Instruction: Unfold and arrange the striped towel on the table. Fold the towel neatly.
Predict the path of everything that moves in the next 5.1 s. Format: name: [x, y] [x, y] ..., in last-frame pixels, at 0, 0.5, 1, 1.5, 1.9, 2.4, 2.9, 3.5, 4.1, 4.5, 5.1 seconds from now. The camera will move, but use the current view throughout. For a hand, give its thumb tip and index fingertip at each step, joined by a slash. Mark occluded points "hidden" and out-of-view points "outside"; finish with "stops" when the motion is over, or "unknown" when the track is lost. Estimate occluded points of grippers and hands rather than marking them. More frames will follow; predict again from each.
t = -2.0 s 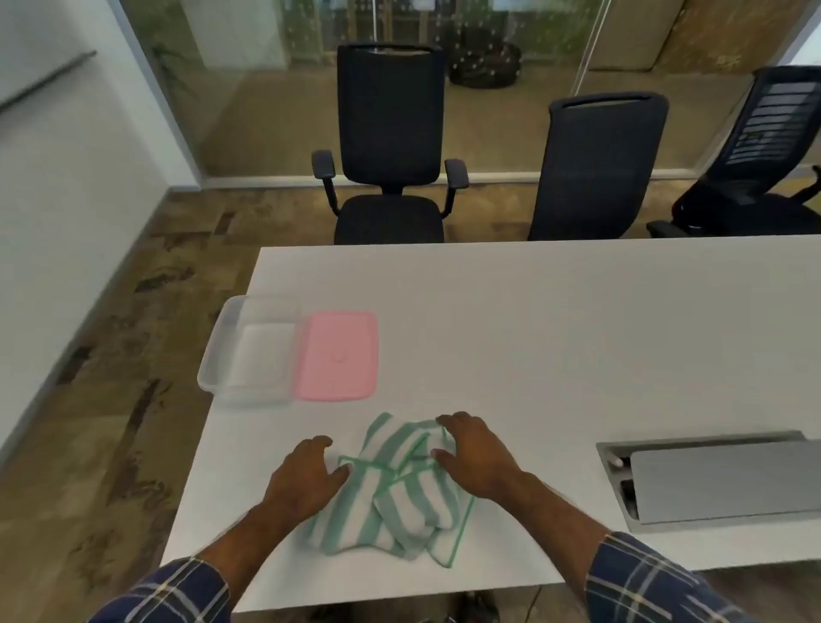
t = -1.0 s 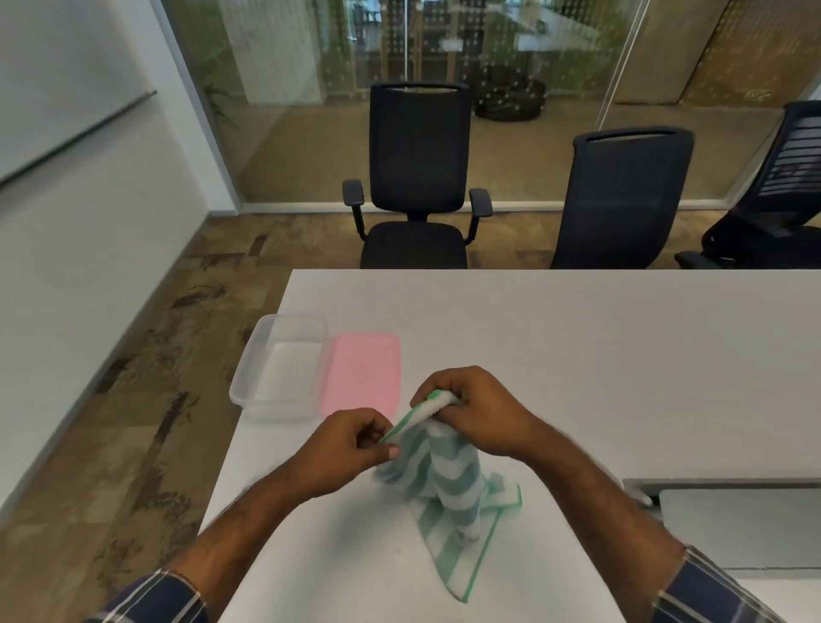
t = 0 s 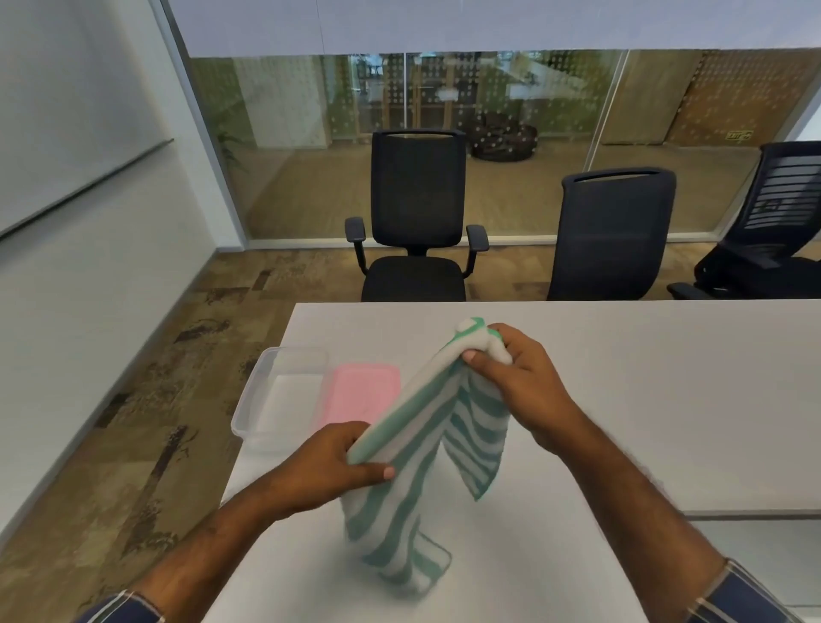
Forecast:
green and white striped towel: [417, 456] [423, 442] [406, 450] [419, 445] [415, 454] [430, 450] [398, 425] [367, 400] [411, 394] [430, 393] [476, 346]
left hand: [398, 469]/[393, 447] [300, 419]/[299, 420] [367, 379]/[375, 367] [408, 374]/[417, 360] [410, 359]/[419, 348] [426, 355]/[434, 341] [376, 330]/[391, 323] [339, 308]/[362, 311] [316, 329]/[325, 307] [338, 306]/[349, 305] [391, 311]/[403, 307]
right hand: [465, 347]/[463, 345] [499, 338]/[515, 335] [479, 377]/[482, 366] [452, 388]/[434, 372] [433, 364]/[434, 370] [429, 348]/[427, 351] [443, 369]/[455, 377] [426, 426]/[431, 404] [491, 344]/[488, 341] [516, 325]/[515, 306] [562, 314]/[565, 311]

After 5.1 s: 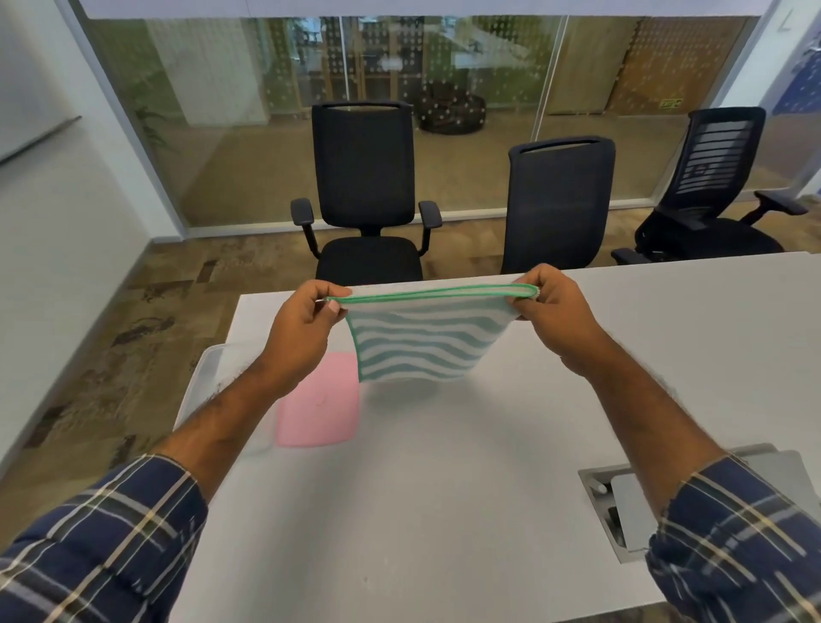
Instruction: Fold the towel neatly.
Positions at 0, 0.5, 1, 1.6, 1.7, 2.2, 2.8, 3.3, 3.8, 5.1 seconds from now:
green and white striped towel: [423, 331] [413, 449] [415, 465] [415, 459] [415, 461] [418, 485] [415, 496] [411, 468] [401, 411] [387, 406]
left hand: [332, 300]/[345, 296] [325, 426]/[336, 428] [334, 443]/[342, 441] [368, 449]/[368, 457] [366, 465]/[364, 464] [362, 494]/[335, 480] [377, 514]/[362, 513] [383, 463]/[389, 436] [412, 443]/[422, 412] [364, 403]/[334, 355]
right hand: [508, 291]/[511, 288] [485, 440]/[491, 433] [474, 442]/[478, 444] [468, 463]/[470, 468] [474, 477]/[474, 475] [484, 500]/[499, 488] [464, 519]/[472, 494] [452, 473]/[452, 403] [405, 447]/[400, 373] [411, 420]/[403, 364]

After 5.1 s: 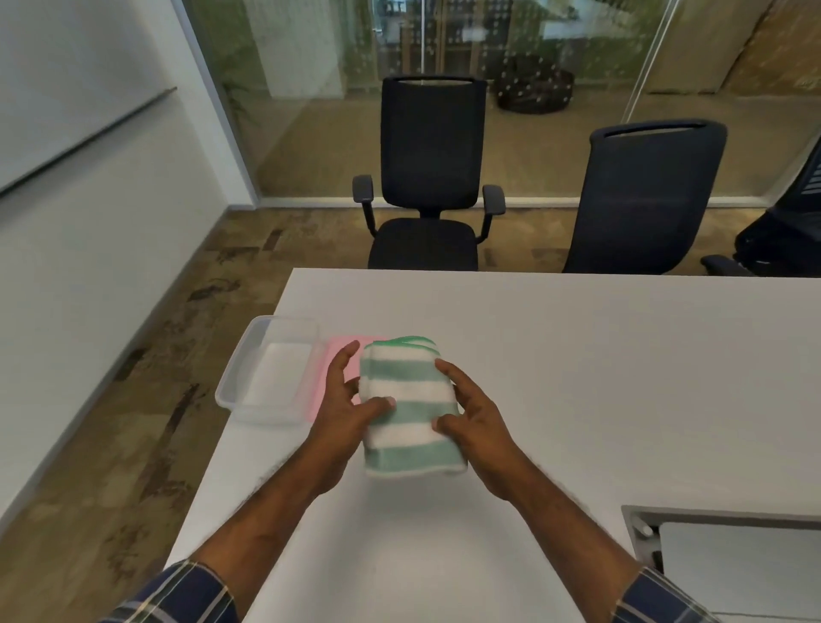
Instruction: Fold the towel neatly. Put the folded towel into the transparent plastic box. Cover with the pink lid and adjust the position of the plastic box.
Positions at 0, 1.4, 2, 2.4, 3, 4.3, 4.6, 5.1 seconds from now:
green and white striped towel: [409, 407] [265, 357] [278, 366] [270, 362] [238, 348] hidden hidden hidden
pink plastic lid: [333, 366] [333, 366] [333, 366] [354, 383] [341, 314] [270, 366] [270, 370] [271, 362]
left hand: [388, 398]/[364, 344] [256, 366]/[259, 326] [269, 384]/[284, 353] [277, 379]/[276, 349] [305, 329]/[305, 321] [238, 361]/[242, 359] [237, 362]/[237, 353] [238, 352]/[237, 346]
right hand: [434, 424]/[434, 363] [290, 368]/[291, 358] [356, 365]/[360, 356] [378, 412]/[393, 410] [356, 338]/[355, 338] [266, 370]/[301, 356] [266, 374]/[298, 365] [283, 352]/[307, 350]

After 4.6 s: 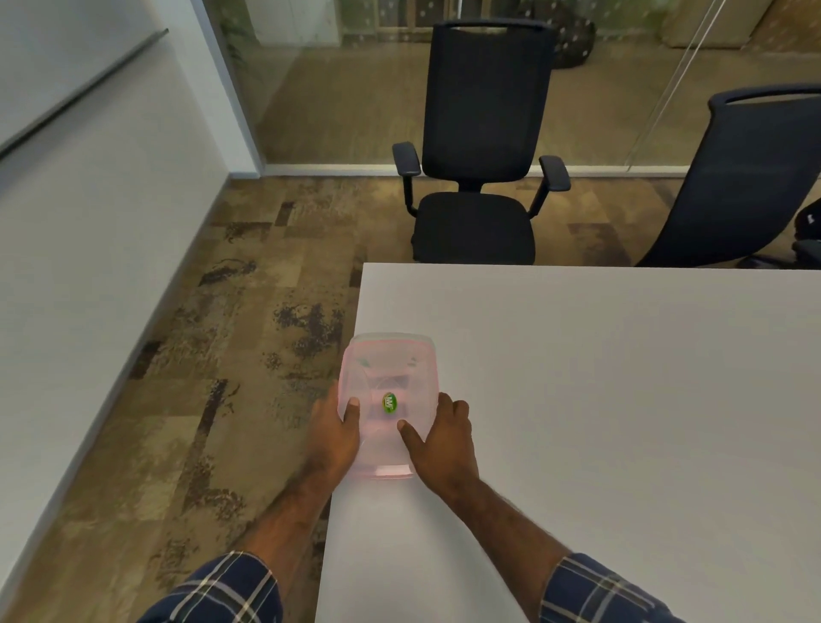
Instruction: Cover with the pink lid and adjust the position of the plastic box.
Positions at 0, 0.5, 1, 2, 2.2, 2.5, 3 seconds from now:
pink plastic lid: [389, 406] [384, 391] [386, 389] stops
left hand: [353, 401]/[343, 386] [353, 389]/[343, 376] [353, 386]/[346, 373] [355, 357]/[350, 371] [353, 324]/[359, 346] [352, 327]/[362, 344] [352, 330]/[360, 353]
right hand: [402, 420]/[431, 403] [413, 389]/[432, 381] [429, 390]/[433, 385] [435, 338]/[432, 362] stops

